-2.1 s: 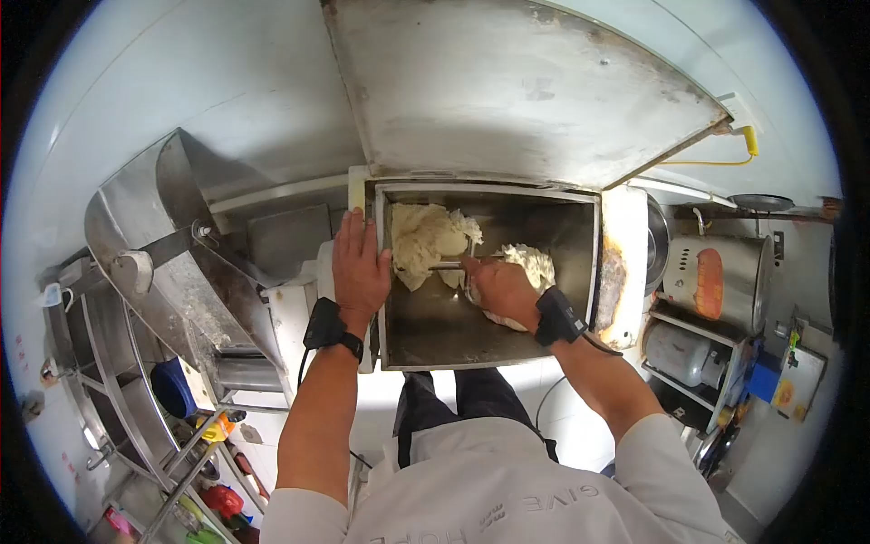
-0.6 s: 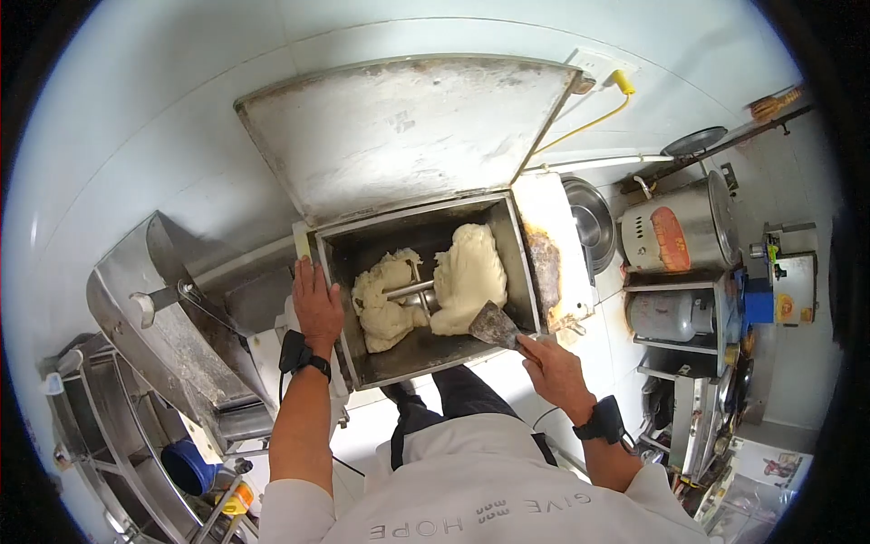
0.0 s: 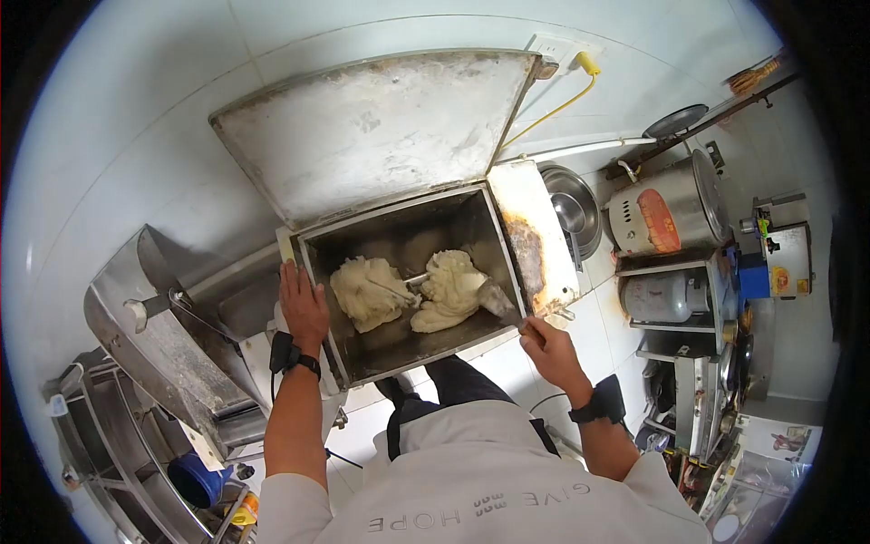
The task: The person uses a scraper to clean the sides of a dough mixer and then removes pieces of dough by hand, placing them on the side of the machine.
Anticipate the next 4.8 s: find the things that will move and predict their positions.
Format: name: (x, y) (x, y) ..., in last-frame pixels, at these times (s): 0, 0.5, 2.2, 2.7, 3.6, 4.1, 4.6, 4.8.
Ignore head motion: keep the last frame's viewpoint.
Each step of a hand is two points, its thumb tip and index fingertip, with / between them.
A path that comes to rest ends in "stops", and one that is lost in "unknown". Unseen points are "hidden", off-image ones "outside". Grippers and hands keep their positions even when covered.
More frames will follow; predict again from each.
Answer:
metal scraper with wooden handle: (503, 307) (517, 295) hidden hidden (609, 524) (609, 524) hidden hidden
right hand: (523, 341)/(528, 320) (542, 313)/(515, 324) unknown

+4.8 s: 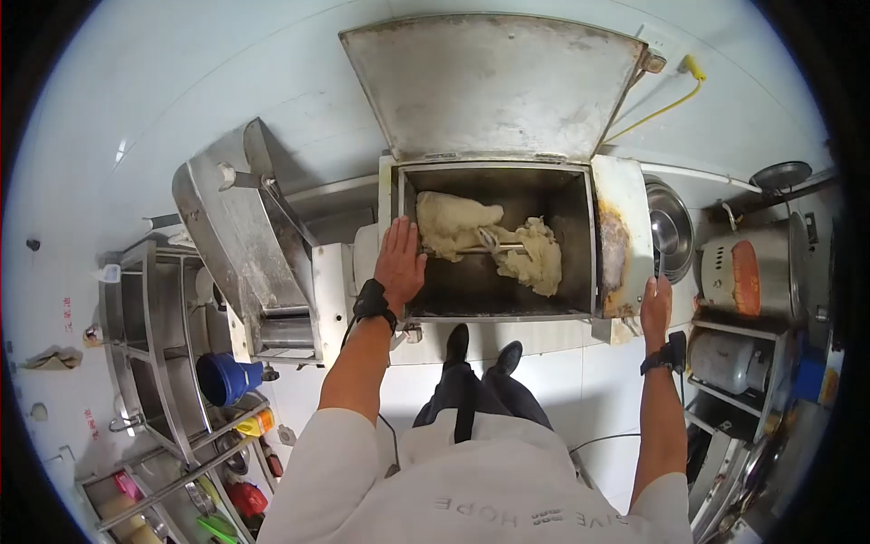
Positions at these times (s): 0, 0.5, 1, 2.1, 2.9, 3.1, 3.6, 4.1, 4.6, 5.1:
right hand: (651, 279)/(661, 273) (648, 236)/(645, 250) stops

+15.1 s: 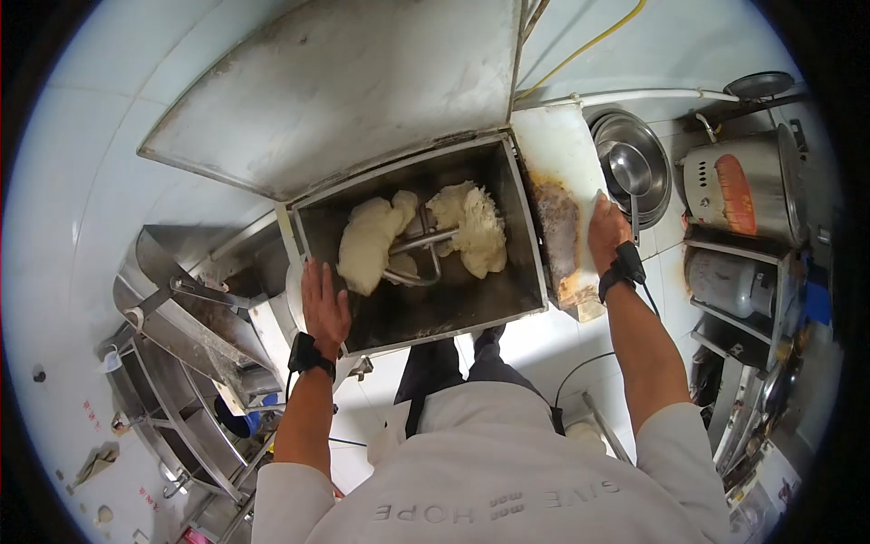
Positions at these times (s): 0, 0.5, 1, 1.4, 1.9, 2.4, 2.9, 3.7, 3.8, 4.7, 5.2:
right hand: (603, 195)/(605, 210) (601, 198)/(605, 210) (616, 285)/(616, 282) (596, 308)/(606, 302) (592, 303)/(602, 308) (592, 301)/(598, 308) (579, 302)/(586, 303) (624, 213)/(626, 214) (605, 203)/(606, 210) stops

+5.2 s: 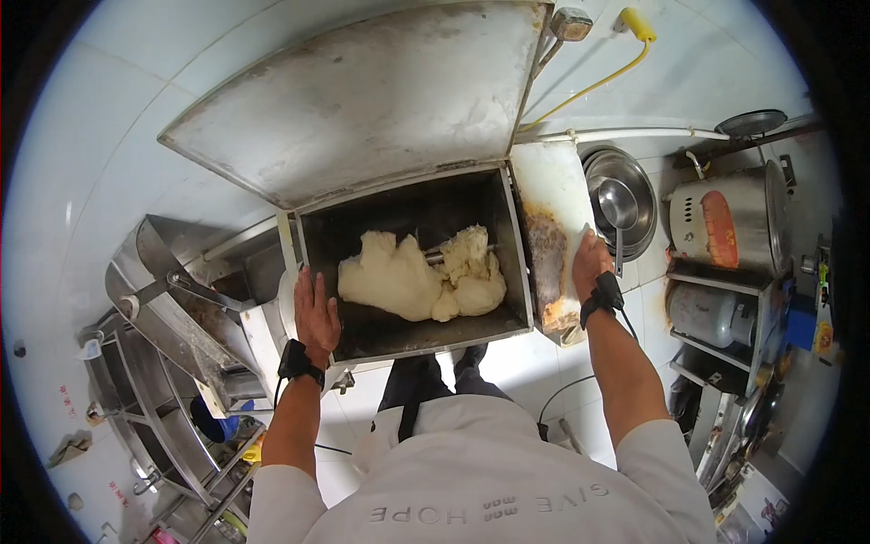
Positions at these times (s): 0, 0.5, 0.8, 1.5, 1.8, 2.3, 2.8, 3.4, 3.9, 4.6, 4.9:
small piece of dough: hidden hidden hidden hidden hidden hidden hidden hidden hidden (425, 236) (408, 246)
right hand: (590, 231)/(592, 244) (591, 232)/(593, 242) (597, 246)/(598, 239) (570, 334)/(577, 336) (566, 320)/(576, 334) (565, 321)/(574, 330) (570, 330)/(580, 325) (590, 240)/(594, 245) (582, 233)/(597, 235) stops

